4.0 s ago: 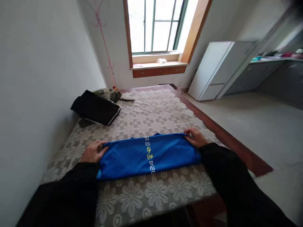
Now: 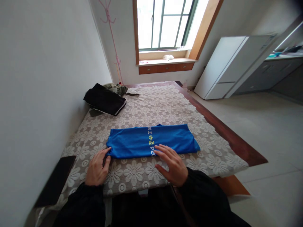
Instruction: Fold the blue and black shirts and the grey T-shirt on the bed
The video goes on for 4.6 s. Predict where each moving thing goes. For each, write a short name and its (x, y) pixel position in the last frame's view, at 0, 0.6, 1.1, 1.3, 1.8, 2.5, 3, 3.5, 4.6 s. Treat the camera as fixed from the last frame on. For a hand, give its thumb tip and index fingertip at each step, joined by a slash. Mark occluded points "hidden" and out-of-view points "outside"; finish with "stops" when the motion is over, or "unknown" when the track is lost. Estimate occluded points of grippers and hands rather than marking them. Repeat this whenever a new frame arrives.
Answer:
blue printed shirt: (151, 141) (152, 141) (163, 134) (172, 138) stops
left hand: (109, 156)/(111, 148) (100, 159)/(106, 151) (134, 166)/(134, 153) (150, 169)/(150, 157) (163, 165)/(168, 154) (161, 165)/(164, 155) (162, 167)/(166, 159) stops
right hand: (157, 165)/(152, 152) (107, 176)/(111, 154) (166, 148)/(167, 132) (193, 150)/(191, 139) (198, 152)/(194, 145) (195, 147)/(195, 144) (191, 141)/(192, 131) (190, 139)/(189, 130) (188, 140)/(187, 130)

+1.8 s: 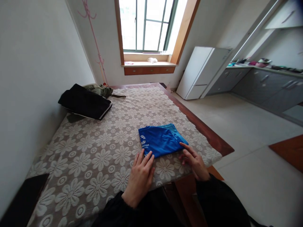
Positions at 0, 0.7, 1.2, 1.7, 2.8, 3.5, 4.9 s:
left hand: (153, 168)/(157, 155) (151, 168)/(153, 157) (152, 169)/(155, 161) stops
right hand: (183, 150)/(180, 143) (180, 145)/(180, 142) (177, 140)/(177, 130) (175, 138)/(175, 129) (174, 139)/(172, 129) (173, 136)/(170, 129) (172, 136)/(172, 122)

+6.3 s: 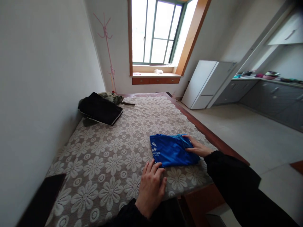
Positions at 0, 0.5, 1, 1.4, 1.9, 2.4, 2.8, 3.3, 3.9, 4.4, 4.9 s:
blue printed shirt: (173, 150) (173, 150) (174, 150) (176, 149) (184, 149) (194, 154) (171, 168) (187, 187) (233, 163) (204, 140) (194, 126)

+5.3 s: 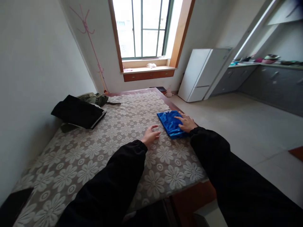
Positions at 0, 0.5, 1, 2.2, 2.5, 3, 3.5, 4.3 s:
black T-shirt with PAWS logo: (78, 112) (78, 112) (77, 112) outside (73, 190) (116, 189) (130, 171) (113, 172)
left hand: (161, 131)/(158, 126) (95, 122)/(92, 117) (90, 117)/(92, 113) unknown
right hand: (178, 125)/(174, 117) (164, 129)/(162, 122) (126, 140)/(124, 136) (129, 125)/(126, 123) (134, 119)/(124, 115) (135, 154)/(123, 139) (150, 142)/(148, 138) (184, 120)/(177, 117)

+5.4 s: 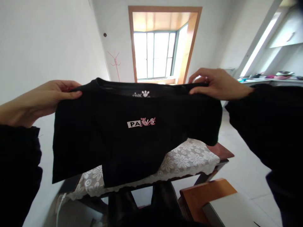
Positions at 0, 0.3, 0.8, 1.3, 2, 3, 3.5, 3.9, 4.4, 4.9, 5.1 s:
black T-shirt with PAWS logo: (138, 132) (144, 152) (145, 162) (144, 161) (144, 162) (144, 161) (143, 160) (142, 141) (144, 148) (145, 153) (145, 152)
left hand: (90, 96)/(87, 96) (99, 134)/(99, 132) (124, 140)/(122, 142) (124, 140)/(121, 142) (122, 140)/(121, 141) (119, 137)/(117, 138) (117, 137)/(115, 139) (101, 120)/(97, 120) unknown
right hand: (185, 94)/(187, 85) (181, 125)/(183, 118) (169, 139)/(168, 136) (170, 140)/(171, 141) (170, 141)/(168, 142) (173, 141)/(173, 141) (175, 136)/(174, 138) (187, 108)/(187, 109) unknown

